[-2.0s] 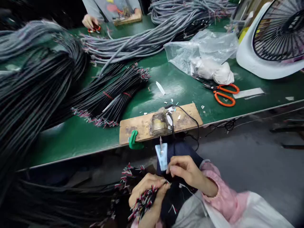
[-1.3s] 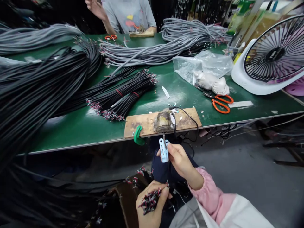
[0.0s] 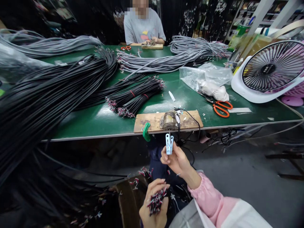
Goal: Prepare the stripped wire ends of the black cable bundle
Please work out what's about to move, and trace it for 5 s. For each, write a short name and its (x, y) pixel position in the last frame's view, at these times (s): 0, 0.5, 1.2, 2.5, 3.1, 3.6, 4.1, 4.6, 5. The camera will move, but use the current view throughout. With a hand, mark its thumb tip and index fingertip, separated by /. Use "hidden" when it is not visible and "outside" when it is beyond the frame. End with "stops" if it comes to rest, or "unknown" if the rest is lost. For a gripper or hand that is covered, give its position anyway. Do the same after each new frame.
black cable bundle with stripped ends: (157, 200) (154, 192) (152, 202) (152, 194) (153, 195) (157, 195) (149, 194) (149, 201) (148, 200)
left hand: (164, 192)/(167, 187) (164, 182)/(165, 182) (168, 187)/(167, 193) (165, 183)/(165, 190) (167, 183)/(166, 191) (169, 182)/(171, 189) (165, 184)/(163, 189) (167, 189)/(166, 197) (165, 188)/(165, 193)
right hand: (173, 141)/(163, 153) (177, 184)/(171, 179) (171, 179)/(164, 184) (172, 176)/(168, 179) (170, 180)/(168, 183) (172, 176)/(171, 182) (170, 182)/(168, 186) (167, 184)/(167, 189) (169, 184)/(167, 188)

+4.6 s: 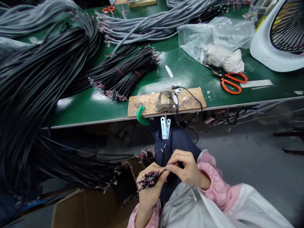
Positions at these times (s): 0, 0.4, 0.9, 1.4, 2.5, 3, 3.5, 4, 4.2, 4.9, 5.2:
black cable bundle with stripped ends: (150, 180) (149, 179) (151, 175) (145, 165) (144, 154) (145, 154) (147, 159) (149, 169) (149, 170) (151, 171) (151, 169)
left hand: (168, 169)/(167, 176) (166, 168)/(166, 172) (167, 164)/(168, 170) (162, 157)/(162, 166) (166, 144)/(165, 147) (165, 145)/(163, 151) (166, 152)/(166, 156) (165, 159)/(166, 167) (165, 159)/(165, 167) (167, 161)/(166, 169) (166, 160)/(166, 170)
right hand: (165, 166)/(167, 170) (169, 166)/(167, 168) (167, 162)/(165, 164) (163, 155)/(162, 160) (168, 117)/(159, 133) (168, 117)/(160, 132) (173, 135)/(167, 144) (167, 155)/(166, 159) (168, 157)/(166, 160) (171, 152)/(172, 162) (169, 153)/(173, 165)

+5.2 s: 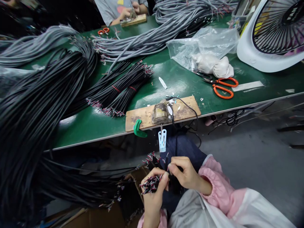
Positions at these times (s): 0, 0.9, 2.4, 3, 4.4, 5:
black cable bundle with stripped ends: (152, 184) (150, 182) (150, 180) (146, 175) (136, 177) (141, 170)
left hand: (167, 172)/(167, 182) (164, 170)/(165, 180) (166, 168)/(169, 173) (167, 166)/(165, 171) (158, 160)/(159, 165) (162, 156)/(161, 161)
right hand: (168, 164)/(175, 177) (171, 163)/(169, 165) (165, 167)/(165, 167) (165, 163)/(164, 165) (167, 134)/(156, 148) (170, 128)/(159, 145)

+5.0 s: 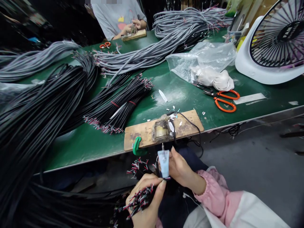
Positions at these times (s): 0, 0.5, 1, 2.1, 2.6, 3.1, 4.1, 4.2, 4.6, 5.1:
black cable bundle with stripped ends: (141, 200) (146, 219) (146, 220) (151, 203) (150, 208) (148, 204) (151, 208) (151, 211) (150, 214) (151, 216)
left hand: (163, 179)/(163, 186) (168, 201)/(168, 208) (166, 202)/(162, 203) (163, 189)/(164, 189) (163, 193)/(166, 198) (161, 190)/(164, 197) (165, 191)/(167, 199) (167, 193)/(168, 198) (166, 195)/(168, 197) (168, 197)/(171, 204)
right hand: (172, 147)/(160, 165) (164, 184)/(160, 183) (161, 191)/(160, 192) (164, 189)/(164, 184) (165, 183)/(166, 180) (166, 183)/(164, 177) (167, 187)/(166, 186) (167, 186)/(168, 188) (173, 179)/(170, 191) (171, 186)/(167, 179)

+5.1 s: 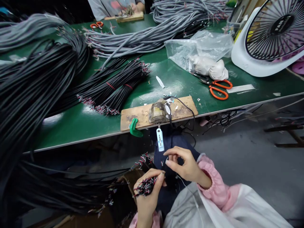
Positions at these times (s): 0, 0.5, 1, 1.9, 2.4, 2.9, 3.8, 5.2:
black cable bundle with stripped ends: (146, 186) (144, 188) (145, 191) (148, 188) (146, 188) (147, 186) (145, 186) (143, 192)
left hand: (163, 172)/(165, 178) (158, 173)/(163, 175) (160, 175)/(161, 176) (163, 174)/(165, 182) (161, 172)/(162, 181) (162, 173)/(162, 181) (163, 174)/(164, 178) (164, 182)/(160, 186)
right hand: (166, 162)/(162, 157) (163, 165)/(164, 168) (164, 173)/(162, 177) (164, 168)/(162, 172) (164, 169)/(165, 174) (162, 171)/(162, 173) (163, 170)/(163, 171) unknown

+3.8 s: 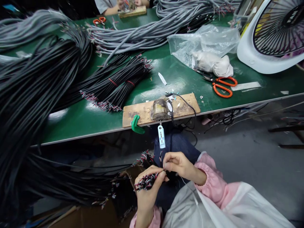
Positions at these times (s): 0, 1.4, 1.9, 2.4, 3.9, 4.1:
black cable bundle with stripped ends: (146, 182) (144, 187) (143, 187) (151, 180) (148, 176) (148, 176)
left hand: (164, 170)/(165, 175) (165, 178)/(161, 182) (164, 177)/(161, 181) (166, 171)/(167, 177) (164, 167)/(166, 173) (164, 168)/(166, 175)

